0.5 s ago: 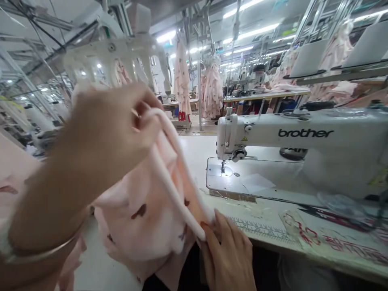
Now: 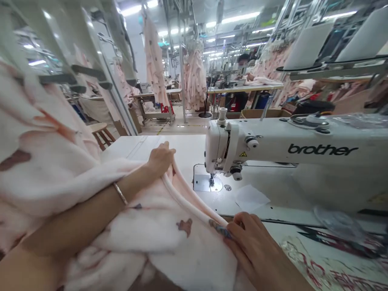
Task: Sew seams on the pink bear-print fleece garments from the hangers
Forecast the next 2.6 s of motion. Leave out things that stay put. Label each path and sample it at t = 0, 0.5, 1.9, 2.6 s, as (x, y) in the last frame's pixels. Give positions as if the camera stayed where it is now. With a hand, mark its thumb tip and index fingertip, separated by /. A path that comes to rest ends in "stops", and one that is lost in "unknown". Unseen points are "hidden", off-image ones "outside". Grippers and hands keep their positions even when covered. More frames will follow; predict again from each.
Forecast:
pink bear-print fleece garment: (133, 226) (150, 201) (162, 214) (163, 211)
left hand: (170, 154)/(173, 156) (210, 234)/(206, 235) (228, 222)/(217, 228) (226, 217)/(221, 221)
right hand: (232, 232)/(229, 236) (255, 259)/(239, 250) (238, 225)/(238, 220) (233, 219)/(234, 222)

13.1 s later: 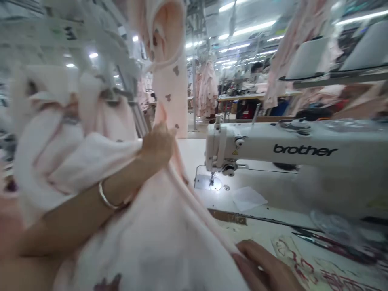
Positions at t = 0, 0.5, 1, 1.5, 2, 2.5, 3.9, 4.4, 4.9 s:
pink bear-print fleece garment: (133, 214) (172, 171) (151, 180) (146, 183) (152, 185) (154, 186) hidden (152, 185) (152, 184)

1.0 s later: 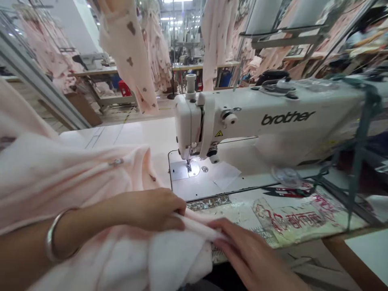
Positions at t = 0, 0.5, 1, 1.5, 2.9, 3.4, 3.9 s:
pink bear-print fleece garment: (103, 202) (97, 208) (106, 216) (110, 216) hidden (112, 201) (110, 202)
left hand: (182, 228)/(180, 225) (196, 225)/(195, 210) (207, 222)/(202, 216) (202, 217)/(201, 222) unknown
right hand: (220, 242)/(211, 237) (216, 218)/(215, 222) (222, 218)/(226, 217) (217, 222)/(213, 224) unknown

